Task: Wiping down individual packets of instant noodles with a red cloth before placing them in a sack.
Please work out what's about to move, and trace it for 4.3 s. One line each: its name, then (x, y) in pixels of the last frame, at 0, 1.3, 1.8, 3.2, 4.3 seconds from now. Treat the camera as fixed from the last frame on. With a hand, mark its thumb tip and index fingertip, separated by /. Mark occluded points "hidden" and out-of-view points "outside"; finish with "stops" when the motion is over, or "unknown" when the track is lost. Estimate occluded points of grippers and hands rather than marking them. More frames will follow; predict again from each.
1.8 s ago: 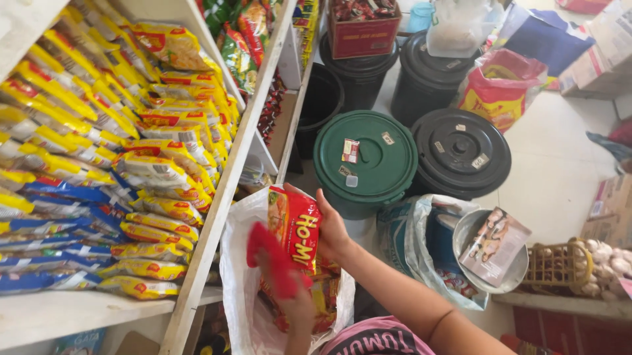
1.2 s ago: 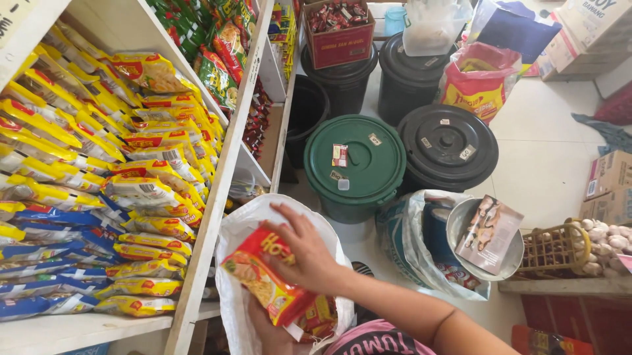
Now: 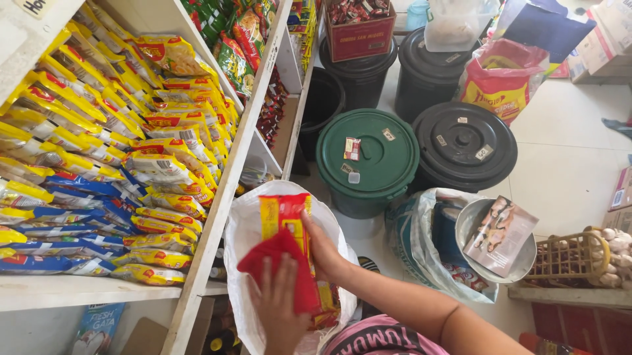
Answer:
red cloth: (279, 268) (257, 248) (309, 223) (281, 229) (240, 249)
red and yellow Ho-Mi noodle packet: (287, 233) (299, 242) (334, 210) (311, 257) (299, 243)
left hand: (308, 299)/(290, 260) (300, 281)/(276, 237) (316, 261)/(309, 217) (302, 260)/(283, 220) (245, 273)/(234, 259)
right hand: (307, 213)/(286, 228) (306, 225)/(295, 236) (327, 230)/(327, 208) (314, 274)/(291, 252) (306, 262)/(299, 249)

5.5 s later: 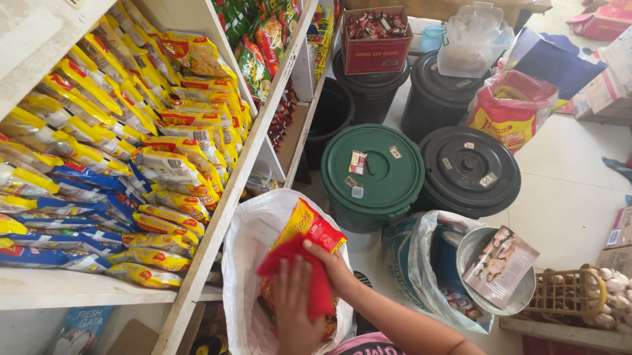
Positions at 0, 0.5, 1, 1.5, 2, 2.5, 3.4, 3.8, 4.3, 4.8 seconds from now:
red cloth: (299, 271) (304, 278) (276, 241) (299, 272) (261, 247) (253, 258) (255, 280) (258, 295) (251, 277) (258, 262)
red and yellow Ho-Mi noodle packet: (310, 237) (311, 231) (306, 264) (297, 235) (298, 264) (292, 263) (300, 261) (297, 270) (282, 268) (312, 238)
left hand: (321, 303)/(304, 263) (329, 304)/(312, 268) (305, 274)/(286, 234) (327, 305)/(325, 265) (278, 276)/(263, 237) (255, 267)/(263, 267) (262, 276)/(269, 280) (265, 293)/(266, 278) (271, 279)/(267, 262) (250, 278)/(251, 266)
right hand: (310, 246)/(304, 242) (318, 236)/(311, 240) (309, 246)/(284, 255) (323, 224)/(298, 246) (303, 258)/(286, 258) (291, 271)/(290, 263) (297, 271)/(295, 258) (293, 279)/(285, 235) (287, 305)/(285, 241) (314, 242)/(304, 236)

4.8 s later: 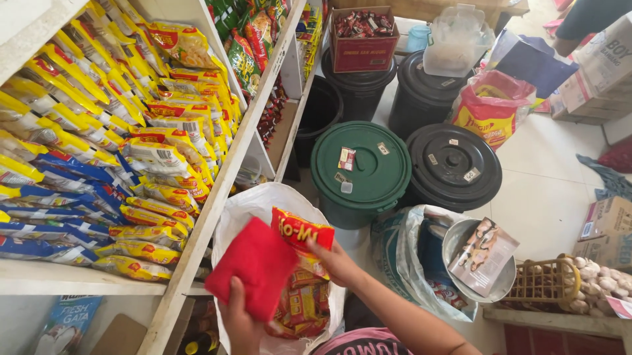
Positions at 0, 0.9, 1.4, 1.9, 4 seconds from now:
red cloth: (252, 268) hidden hidden outside hidden

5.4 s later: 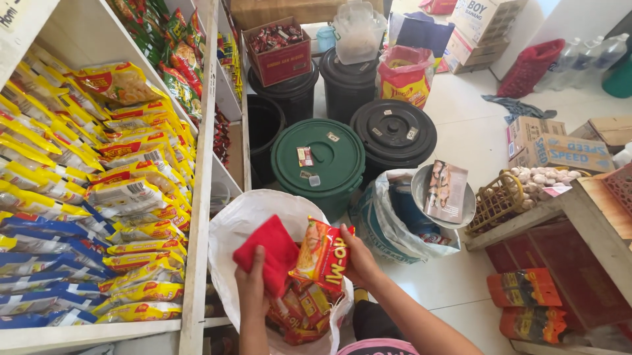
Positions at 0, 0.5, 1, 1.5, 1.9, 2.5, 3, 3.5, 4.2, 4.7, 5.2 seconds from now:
red cloth: (269, 253) (284, 287) (270, 293) (263, 282) (284, 270) (296, 227) (292, 230) (287, 229) (269, 232) (277, 232) (284, 266)
red and yellow Ho-Mi noodle packet: (322, 254) (306, 254) (298, 265) (303, 268) (311, 235) (293, 207) (307, 233) (306, 230) (338, 199) (317, 233) (312, 210)
left hand: (256, 252)/(265, 255) (287, 272)/(277, 261) (282, 286)/(272, 270) (282, 281)/(273, 256) (290, 256)/(283, 242) (308, 243)/(282, 218) (318, 240)/(297, 215) (314, 249)/(296, 214) (265, 231)/(270, 227) (291, 231)/(291, 223) (258, 248)/(275, 246)
right hand: (343, 227)/(329, 240) (325, 229)/(317, 230) (319, 246)/(315, 246) (333, 249)/(333, 248) (340, 213)/(324, 214) (318, 215)/(311, 220) (305, 206)/(311, 212) (298, 206)/(305, 213) (368, 165)/(344, 177) (313, 218)/(316, 214) (323, 190)/(324, 195)

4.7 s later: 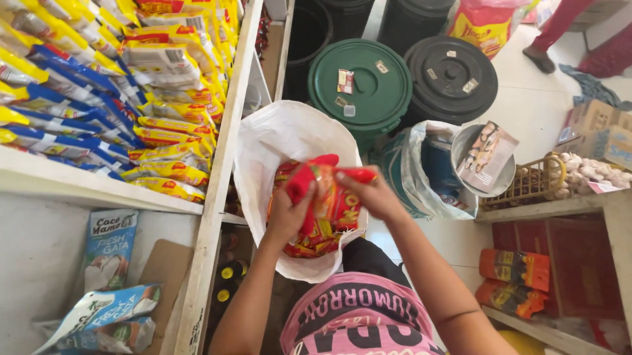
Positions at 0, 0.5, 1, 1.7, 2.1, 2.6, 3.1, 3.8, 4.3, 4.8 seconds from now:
red cloth: (304, 182) (299, 220) (279, 200) (279, 194) (335, 177) (328, 153) (297, 154) (315, 242) (322, 217) (315, 216)
red and yellow Ho-Mi noodle packet: (341, 192) (337, 169) (317, 186) (328, 203) (333, 153) (352, 168) (333, 184) (311, 201) (295, 195) (285, 195)
left hand: (320, 182)/(319, 176) (277, 197)/(291, 199) (309, 202)/(290, 184) (289, 198)/(279, 184) (354, 198)/(343, 165) (347, 182)/(349, 143) (316, 173)/(312, 156) (282, 203)/(307, 195) (256, 202)/(282, 190) (245, 205)/(271, 192)
right hand: (337, 177)/(338, 175) (352, 151)/(350, 157) (325, 184)/(339, 147) (339, 183)/(339, 185) (370, 153)/(356, 154) (365, 160)/(354, 147) (358, 165)/(342, 154) (322, 189)/(323, 163) (424, 297)/(415, 306) (350, 232)/(338, 193)

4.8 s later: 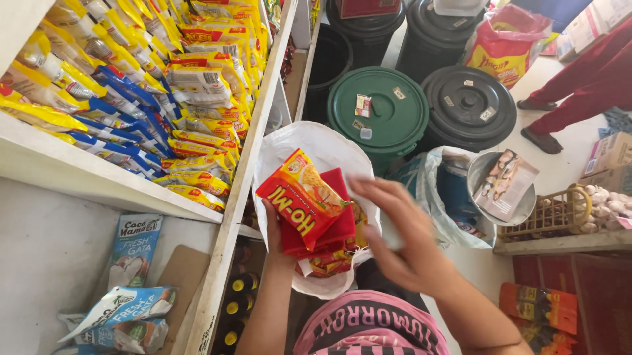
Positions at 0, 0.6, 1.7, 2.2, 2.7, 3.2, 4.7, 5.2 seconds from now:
red cloth: (328, 222) (312, 197) (303, 202) (366, 178) (357, 149) (354, 161) (314, 175) (357, 175)
red and yellow Ho-Mi noodle packet: (301, 198) (333, 189) (375, 188) (387, 178) (382, 182) (377, 185) (360, 194) (378, 193)
left hand: (261, 203)/(288, 194) (351, 224)/(318, 183) (298, 194)/(293, 198) (395, 205)/(385, 166) (391, 187)/(388, 140) (375, 201)/(380, 160) (344, 180)/(334, 162) (371, 210)/(384, 166)
right hand: (367, 242)/(359, 203) (317, 242)/(345, 149) (385, 168)/(376, 170) (401, 157)/(378, 161) (406, 156)/(377, 160) (395, 144)/(369, 150) (379, 187)/(371, 184) (373, 187)/(373, 168)

